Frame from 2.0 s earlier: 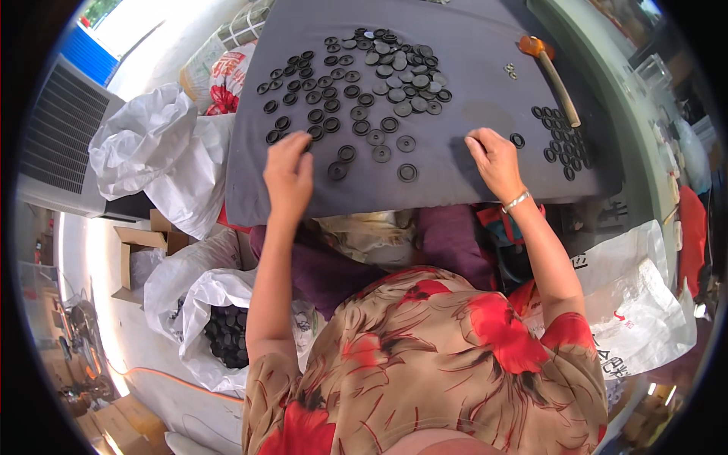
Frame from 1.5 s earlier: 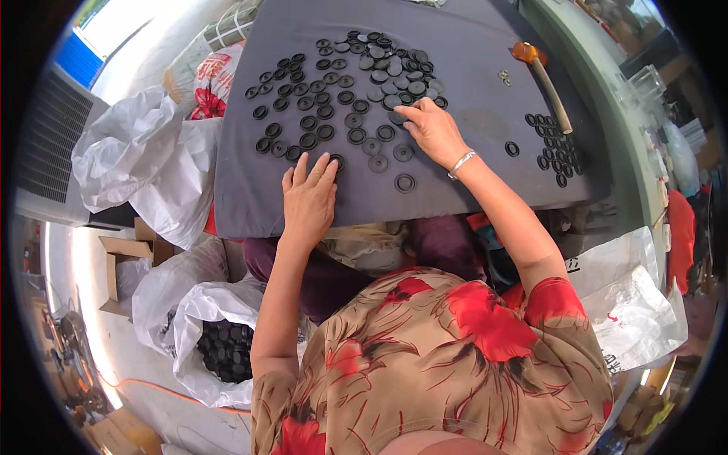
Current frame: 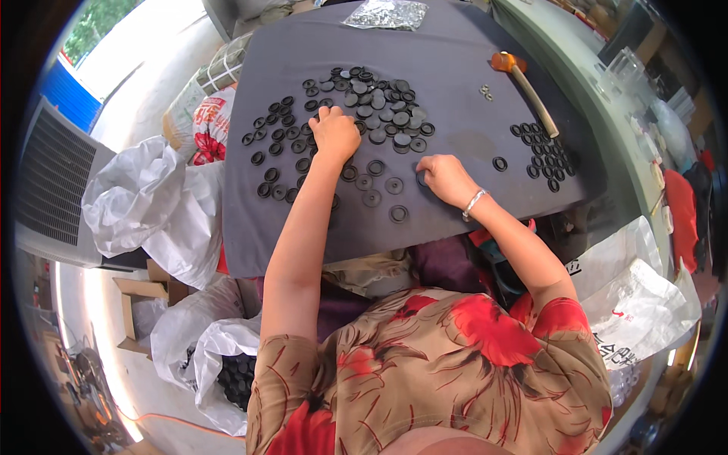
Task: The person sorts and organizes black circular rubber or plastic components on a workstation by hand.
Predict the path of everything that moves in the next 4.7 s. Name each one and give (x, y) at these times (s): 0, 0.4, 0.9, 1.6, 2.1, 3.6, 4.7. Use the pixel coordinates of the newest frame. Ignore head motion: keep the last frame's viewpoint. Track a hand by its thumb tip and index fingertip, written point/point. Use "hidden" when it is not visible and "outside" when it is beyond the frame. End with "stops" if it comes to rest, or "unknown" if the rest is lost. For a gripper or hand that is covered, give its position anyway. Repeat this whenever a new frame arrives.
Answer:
left hand: (354, 126)/(349, 122) (256, 154)/(244, 142) (247, 185)/(236, 175) (248, 187)/(239, 177) (246, 189)/(239, 180) (252, 188)/(247, 180) (254, 189)/(249, 182)
right hand: (426, 170)/(419, 168) (388, 135)/(384, 127) (389, 142)/(377, 128) (344, 150)/(347, 116) (325, 143)/(330, 123) (316, 74)/(315, 70) (325, 79)/(328, 77)

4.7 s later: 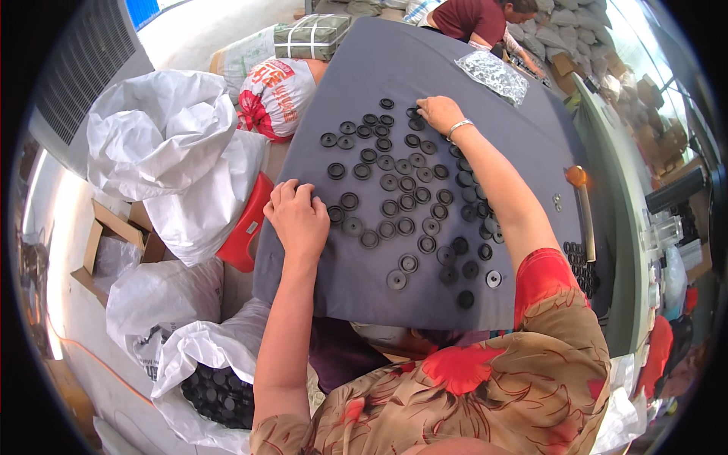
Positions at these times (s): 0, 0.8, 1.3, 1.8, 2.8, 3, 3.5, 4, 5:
right hand: (423, 110)/(426, 109) (472, 128)/(471, 113) (465, 108)/(459, 106) (455, 133)/(454, 123) (431, 116)/(433, 115) (449, 107)/(450, 105) (472, 120)/(471, 114) (473, 109)/(472, 108) (444, 101)/(449, 93)

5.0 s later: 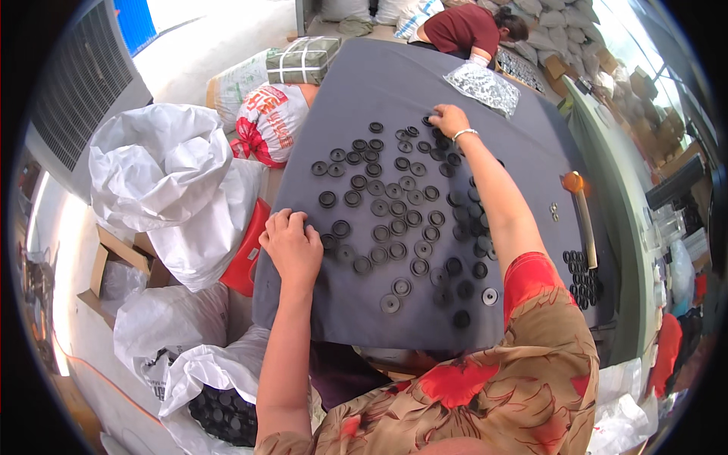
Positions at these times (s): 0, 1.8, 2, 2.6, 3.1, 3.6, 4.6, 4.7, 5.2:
right hand: (431, 121)/(436, 111) (459, 157)/(458, 154) (472, 163)/(471, 156) (505, 149)/(501, 147) (480, 180)/(477, 169) (447, 166)/(445, 161) (446, 181)/(450, 170) (443, 186)/(447, 177) (474, 189)/(473, 177)

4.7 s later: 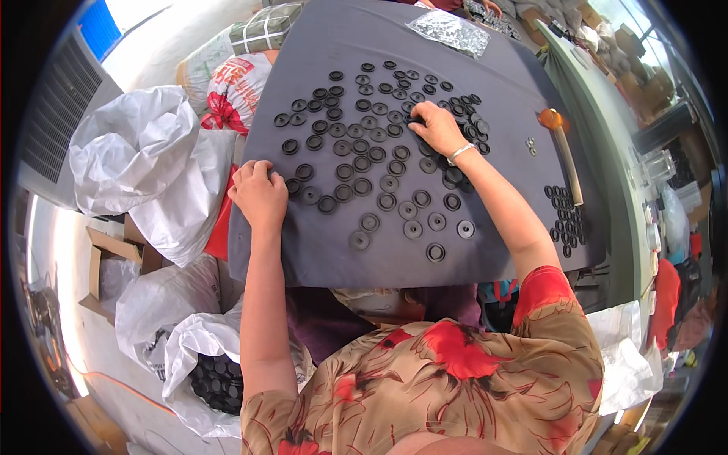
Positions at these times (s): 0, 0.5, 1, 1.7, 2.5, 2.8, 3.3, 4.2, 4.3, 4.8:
black plastic disc: hidden hidden hidden hidden (427, 172) (332, 157) (348, 149) stops
black plastic disc: hidden hidden hidden hidden hidden hidden hidden (470, 182) (461, 175) (500, 196)
right hand: (413, 125)/(416, 116) (444, 125)/(442, 114) (443, 131)/(437, 122) (423, 149)/(427, 145) (425, 168)/(419, 161) (331, 151)/(325, 149) (447, 147)/(448, 136) (453, 182)/(458, 171) (447, 179)/(449, 171) (494, 184)/(490, 179)

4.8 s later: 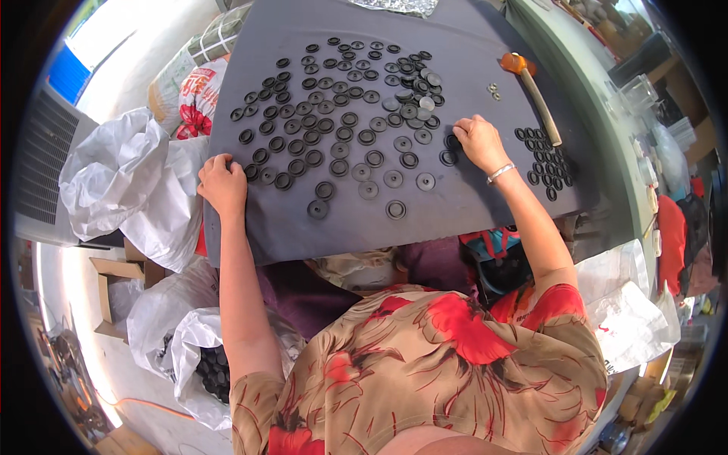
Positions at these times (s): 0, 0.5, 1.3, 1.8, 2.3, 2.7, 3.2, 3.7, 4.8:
black plastic disc: (454, 141) (446, 182) stops
right hand: (456, 134)/(453, 130) (426, 125)/(431, 113) (452, 119)/(453, 109) (418, 131)/(423, 118) (421, 122)/(421, 120) (415, 112)/(416, 98) (442, 119)/(448, 107) (430, 115)/(431, 100) (406, 102)/(400, 92)

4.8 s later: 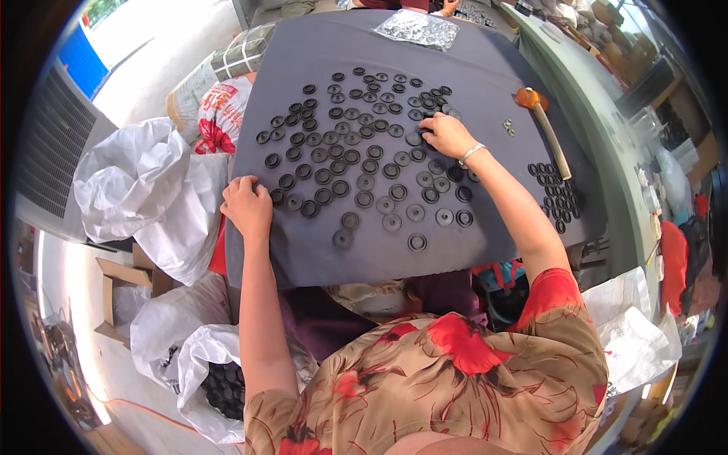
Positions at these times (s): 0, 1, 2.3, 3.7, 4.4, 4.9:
black plastic disc: hidden hidden (414, 137) (381, 219) stops
right hand: (427, 136)/(422, 126) (420, 121)/(420, 118) (410, 153)/(409, 140) (435, 104)/(433, 102) (450, 117)/(450, 110) (452, 123)/(450, 111)

